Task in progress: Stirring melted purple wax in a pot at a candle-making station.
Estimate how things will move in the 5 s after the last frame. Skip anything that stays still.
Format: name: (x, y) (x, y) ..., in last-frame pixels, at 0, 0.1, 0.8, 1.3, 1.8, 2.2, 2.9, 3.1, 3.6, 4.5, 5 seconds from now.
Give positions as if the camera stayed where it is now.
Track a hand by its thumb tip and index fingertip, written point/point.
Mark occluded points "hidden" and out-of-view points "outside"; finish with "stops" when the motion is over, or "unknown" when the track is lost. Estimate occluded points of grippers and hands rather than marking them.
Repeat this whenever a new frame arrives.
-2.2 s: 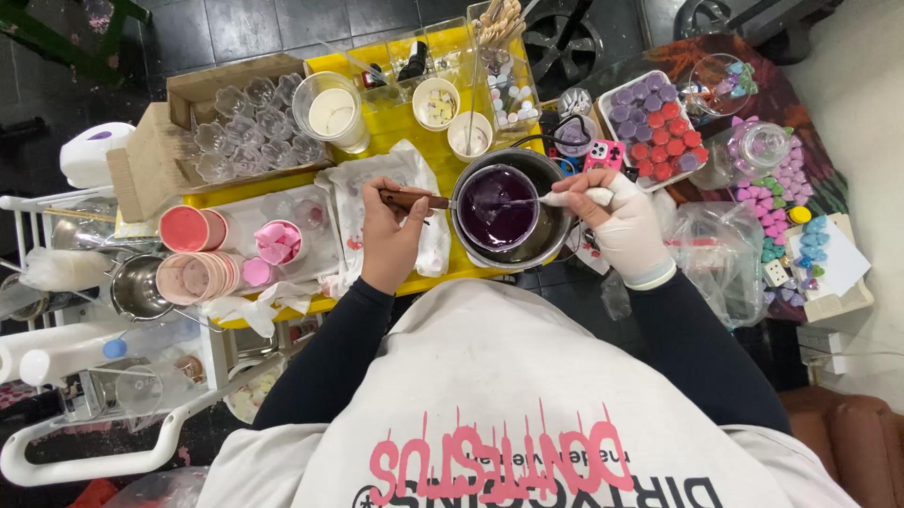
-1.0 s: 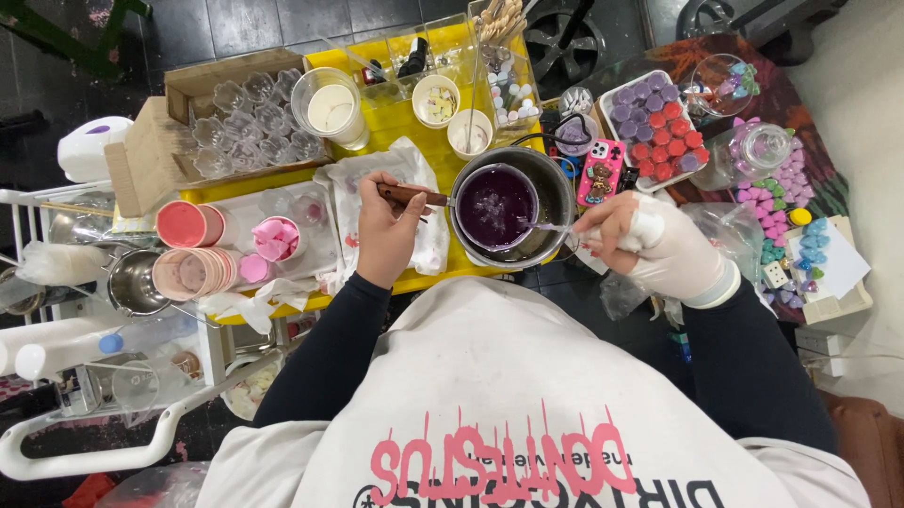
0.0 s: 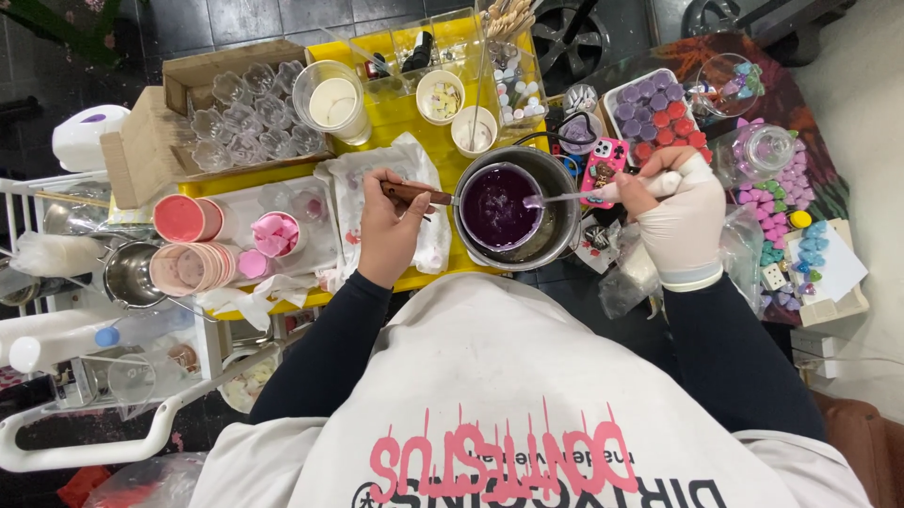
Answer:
long metal stirring spoon with white wrapped grip: (605, 193) (596, 192) (586, 193) (579, 227) (552, 224) (567, 245) (573, 215) (577, 213) (599, 198) (559, 261) (588, 216)
right hand: (623, 177)/(645, 172) (622, 176)/(642, 173) (608, 194)/(629, 195) (597, 226)/(614, 225) (560, 241)/(576, 248) (579, 263)/(593, 273) (587, 202)/(605, 198) (590, 194)/(613, 189) (622, 175)/(642, 175) (579, 292)/(574, 290) (597, 227)/(609, 216)

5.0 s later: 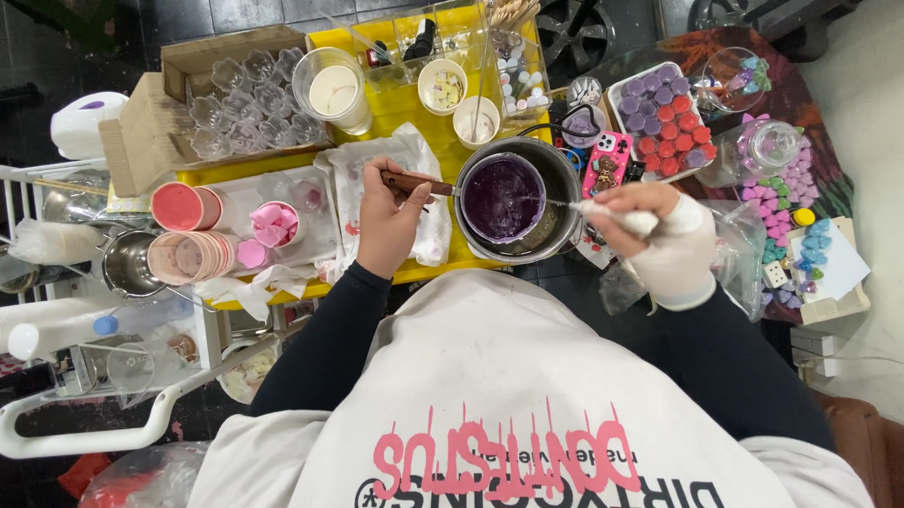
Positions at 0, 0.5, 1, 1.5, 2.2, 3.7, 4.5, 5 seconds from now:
long metal stirring spoon with white wrapped grip: (590, 209) (590, 190) (564, 219) (565, 243) (570, 242) (565, 201) (543, 181) (527, 141)
right hand: (599, 220)/(612, 209) (590, 191)/(603, 185) (557, 203)/(578, 205) (553, 239)/(579, 250) (563, 228)/(591, 240) (553, 217)/(575, 207) (544, 192)/(559, 176) (530, 154)/(540, 132)

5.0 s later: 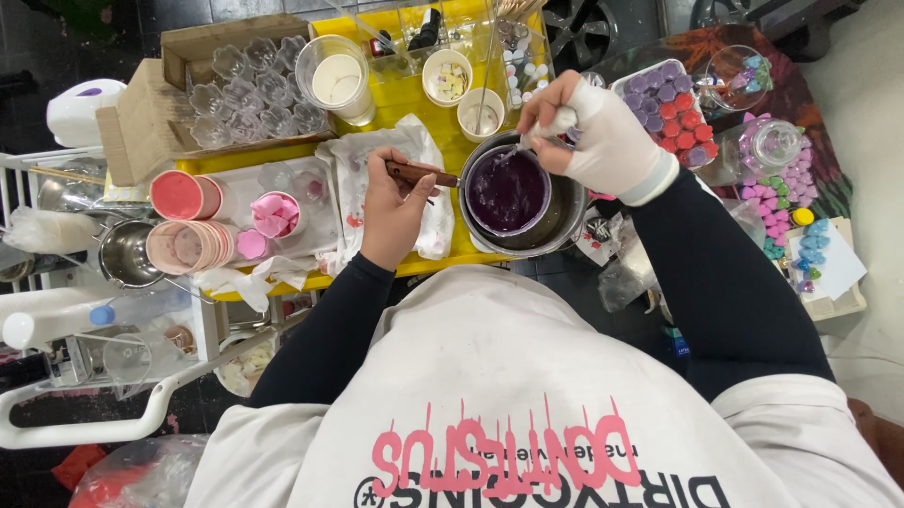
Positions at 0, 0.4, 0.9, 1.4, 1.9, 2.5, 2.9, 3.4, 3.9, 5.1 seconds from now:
long metal stirring spoon with white wrapped grip: (534, 135) (563, 123) (563, 165) (570, 192) (573, 199) (523, 117) (482, 173) (541, 224) (546, 226) (536, 219)
right hand: (537, 149)/(547, 126) (564, 125)/(584, 99) (559, 164)/(577, 148) (572, 180)/(587, 177) (565, 184)/(581, 185) (499, 121)/(513, 106) (477, 195)/(466, 185) (571, 233)/(540, 249) (552, 242)/(552, 230) (530, 228)/(543, 222)

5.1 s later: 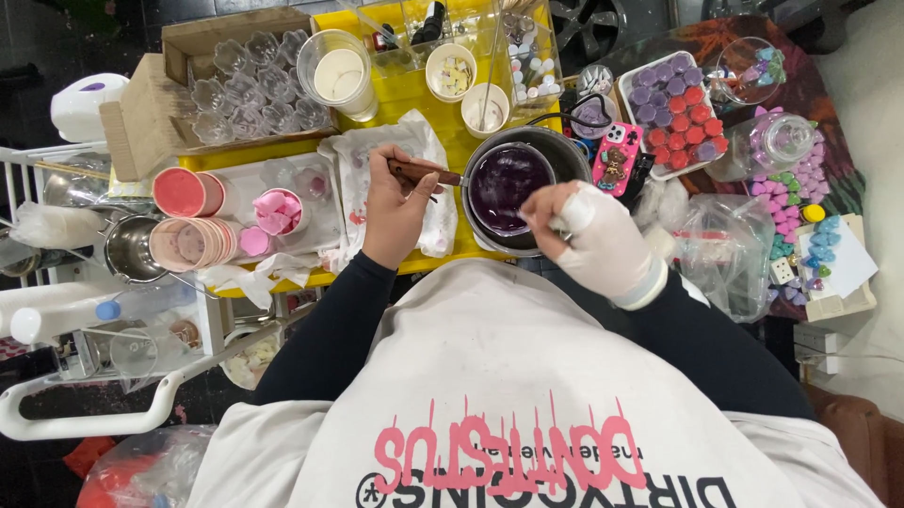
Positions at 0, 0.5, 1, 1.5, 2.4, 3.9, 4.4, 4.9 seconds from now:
long metal stirring spoon with white wrapped grip: (540, 219) (553, 183) (583, 172) (584, 179) (581, 178) (553, 217) (543, 204) (548, 206)
left hand: (433, 175)/(409, 161) (437, 177)/(408, 143) (531, 245)/(516, 172) (535, 233)/(545, 155) (486, 201)/(361, 171) (330, 258)/(306, 248) (324, 262)/(333, 258) (333, 231)/(325, 201)
right hand: (533, 228)/(546, 222) (556, 190)/(565, 185) (589, 176)/(604, 169) (588, 184)/(602, 177) (589, 179)/(602, 175) (555, 228)/(551, 221) (549, 216)/(551, 210) (551, 218)/(549, 209)

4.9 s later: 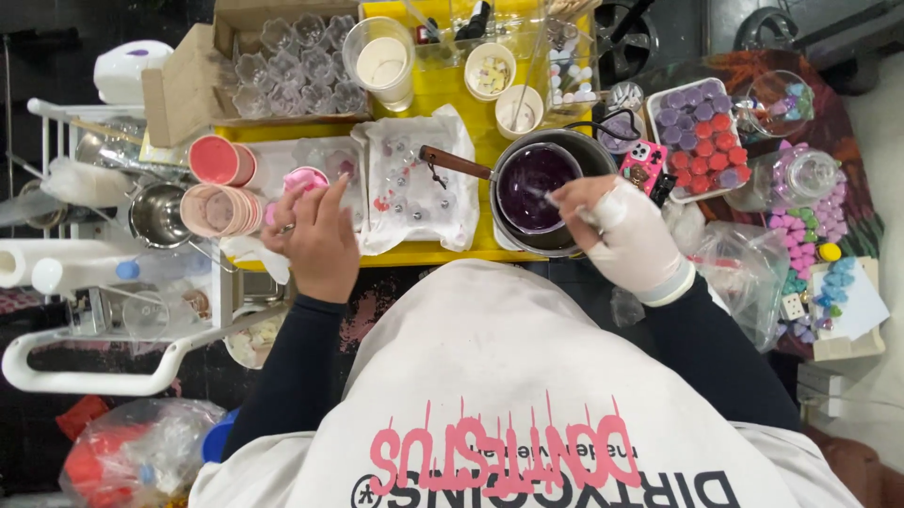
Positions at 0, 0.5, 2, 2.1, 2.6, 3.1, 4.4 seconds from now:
long metal stirring spoon with white wrapped grip: (568, 205) (582, 193) (602, 178) (599, 181) (596, 142) (610, 188) (608, 205)
left hand: (349, 212)/(344, 181) (455, 163)/(432, 122) (456, 163)/(425, 126) (456, 163)/(428, 129) (456, 164)/(429, 139) stops
right hand: (569, 217)/(569, 208) (580, 208)/(587, 194) (604, 192)/(618, 177) (606, 200)/(614, 185) (600, 155)/(604, 144) (619, 183)/(628, 173) (625, 187)/(634, 177)

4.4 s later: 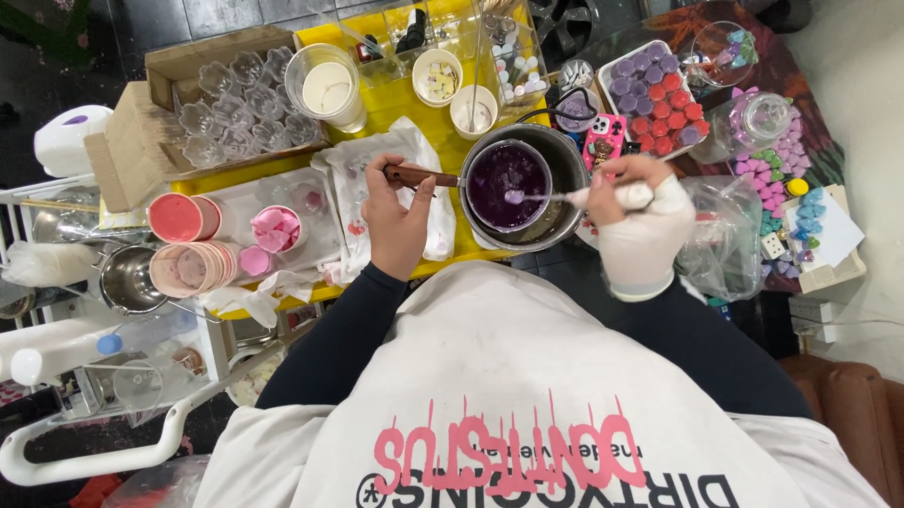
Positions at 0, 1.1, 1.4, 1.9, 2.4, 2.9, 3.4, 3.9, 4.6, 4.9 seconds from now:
long metal stirring spoon with white wrapped grip: (585, 198) (503, 215) (519, 188) (506, 243) (523, 240) (565, 206) (536, 217) (540, 193) (532, 194) (526, 212)
right hand: (598, 178)/(604, 167) (526, 229)/(502, 234) (536, 204)/(519, 203) (529, 284)/(510, 279) (538, 283)/(529, 275) (574, 209)/(559, 204) (540, 230)/(542, 223) (545, 204)/(548, 198) (537, 208)/(536, 205) (531, 225)/(531, 216)

